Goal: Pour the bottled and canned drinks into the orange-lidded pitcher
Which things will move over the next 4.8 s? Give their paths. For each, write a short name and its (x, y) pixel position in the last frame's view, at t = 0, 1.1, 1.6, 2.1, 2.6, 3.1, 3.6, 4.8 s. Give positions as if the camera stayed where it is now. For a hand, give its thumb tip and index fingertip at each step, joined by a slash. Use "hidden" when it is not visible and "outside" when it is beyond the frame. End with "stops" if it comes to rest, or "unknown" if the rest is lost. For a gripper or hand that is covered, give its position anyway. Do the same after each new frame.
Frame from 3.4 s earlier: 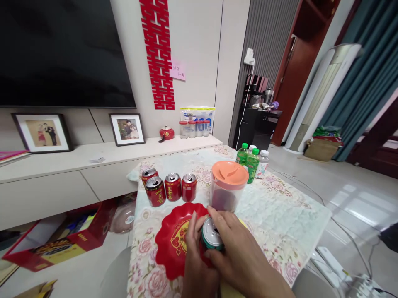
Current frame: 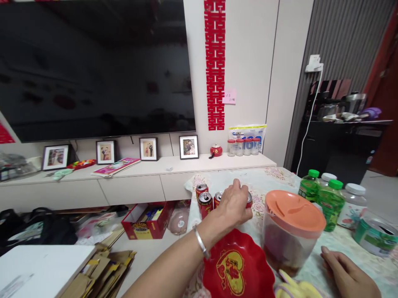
red drink can: (248, 203) (232, 247) stops
clear pitcher with orange lid: (290, 231) (290, 231) (295, 231) (301, 235) (286, 235) (284, 240) (272, 240) hidden
left hand: (244, 211)/(245, 200) (238, 250)/(223, 231) (242, 258)/(222, 230) (241, 260)/(226, 232) (240, 260)/(227, 236) stops
right hand: (322, 250)/(322, 259) (319, 224)/(309, 219) (336, 224)/(340, 240) (355, 231)/(362, 252) (332, 222)/(350, 247) (329, 218)/(349, 240) (313, 218)/(334, 238) unknown

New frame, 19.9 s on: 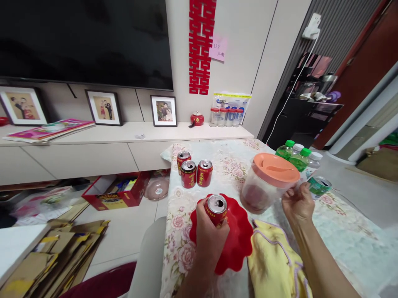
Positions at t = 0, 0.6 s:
right hand: (299, 179)/(299, 189) (272, 285)/(256, 240)

